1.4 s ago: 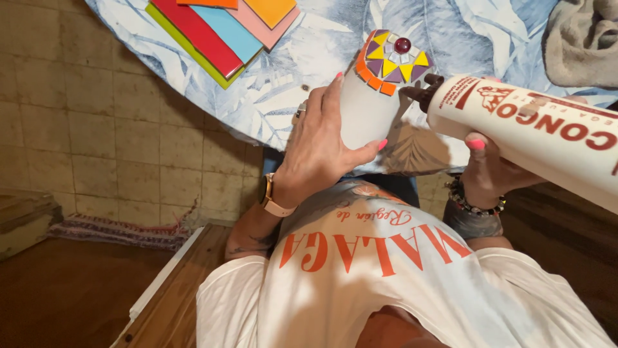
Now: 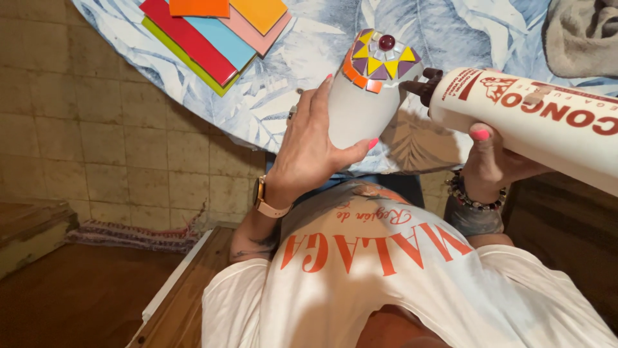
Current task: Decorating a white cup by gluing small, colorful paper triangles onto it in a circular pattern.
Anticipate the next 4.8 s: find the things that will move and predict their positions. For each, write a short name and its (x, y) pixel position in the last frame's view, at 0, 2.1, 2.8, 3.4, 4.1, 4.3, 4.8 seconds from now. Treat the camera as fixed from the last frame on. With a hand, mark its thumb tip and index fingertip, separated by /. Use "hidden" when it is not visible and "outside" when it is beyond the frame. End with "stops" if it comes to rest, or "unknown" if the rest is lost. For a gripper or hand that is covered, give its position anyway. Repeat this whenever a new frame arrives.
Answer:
white Congo glue bottle: (531, 118) hidden outside stops
right hand: (486, 123)/(579, 144) outside (399, 90)/(410, 73) (404, 89)/(408, 77) (400, 89)/(403, 77) stops

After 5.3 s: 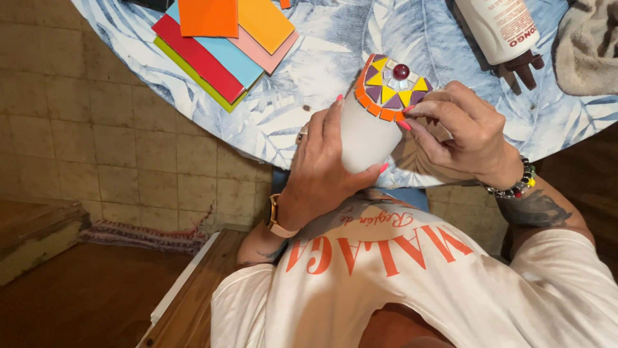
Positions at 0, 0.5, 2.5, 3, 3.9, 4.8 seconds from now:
left hand: (381, 168)/(341, 98) (383, 170)/(340, 99) (372, 162)/(346, 84) (369, 157)/(345, 79) stops

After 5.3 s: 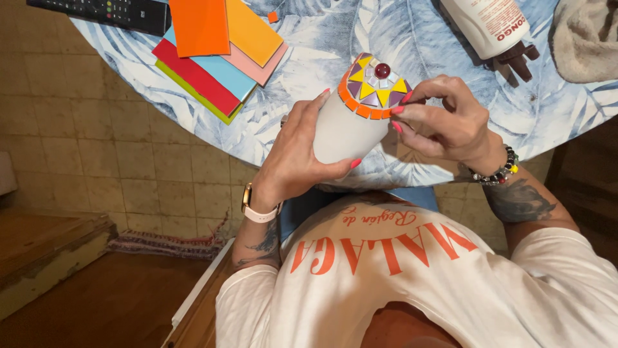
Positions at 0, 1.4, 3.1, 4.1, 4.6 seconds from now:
white cup with mosaic decoration: (354, 118) (353, 121) (348, 137) stops
white Congo glue bottle: (486, 21) (486, 21) (565, 169) (510, 203) (515, 200)
small orange square tile: (376, 114) (371, 115) (367, 126) stops
small orange square tile: (386, 114) (382, 117) (377, 132) stops
left hand: (354, 164)/(326, 91) (343, 167)/(335, 89) (347, 172)/(315, 119) stops
right hand: (397, 121)/(399, 107) (404, 132)/(415, 107) (523, 132)/(522, 122) (470, 210)/(538, 161) (470, 197)/(542, 161)

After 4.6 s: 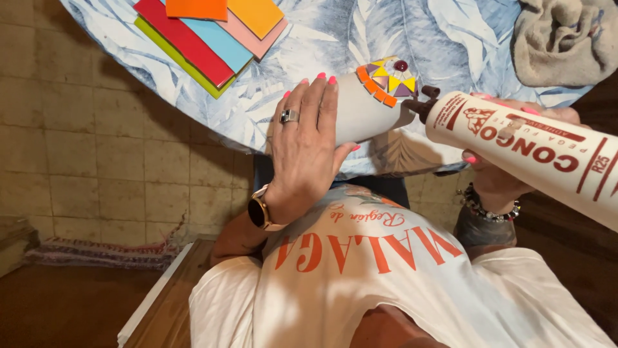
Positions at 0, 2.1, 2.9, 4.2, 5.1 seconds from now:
white Congo glue bottle: (529, 150) (503, 17) stops
small orange square tile: hidden outside (449, 3) (430, 100) (426, 102)
left hand: (352, 146)/(333, 82) (353, 146)/(336, 79) (359, 145)/(341, 83) (367, 140)/(346, 84) (365, 143)/(345, 86)
right hand: (477, 159)/(540, 123) outside (436, 35)/(445, 32) (410, 115)/(420, 101) (412, 115)/(419, 104)

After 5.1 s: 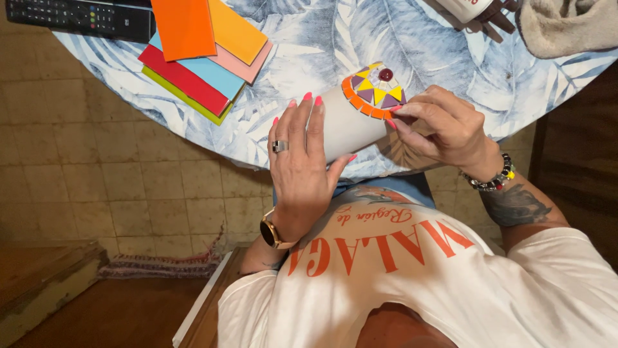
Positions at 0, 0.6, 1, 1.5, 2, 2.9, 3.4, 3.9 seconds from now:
right hand: (394, 120)/(398, 108) (395, 120)/(399, 107) (403, 125)/(402, 114) (396, 124)/(400, 111) (397, 121)/(399, 108) (394, 122)/(397, 108) (426, 100)/(427, 90) outside

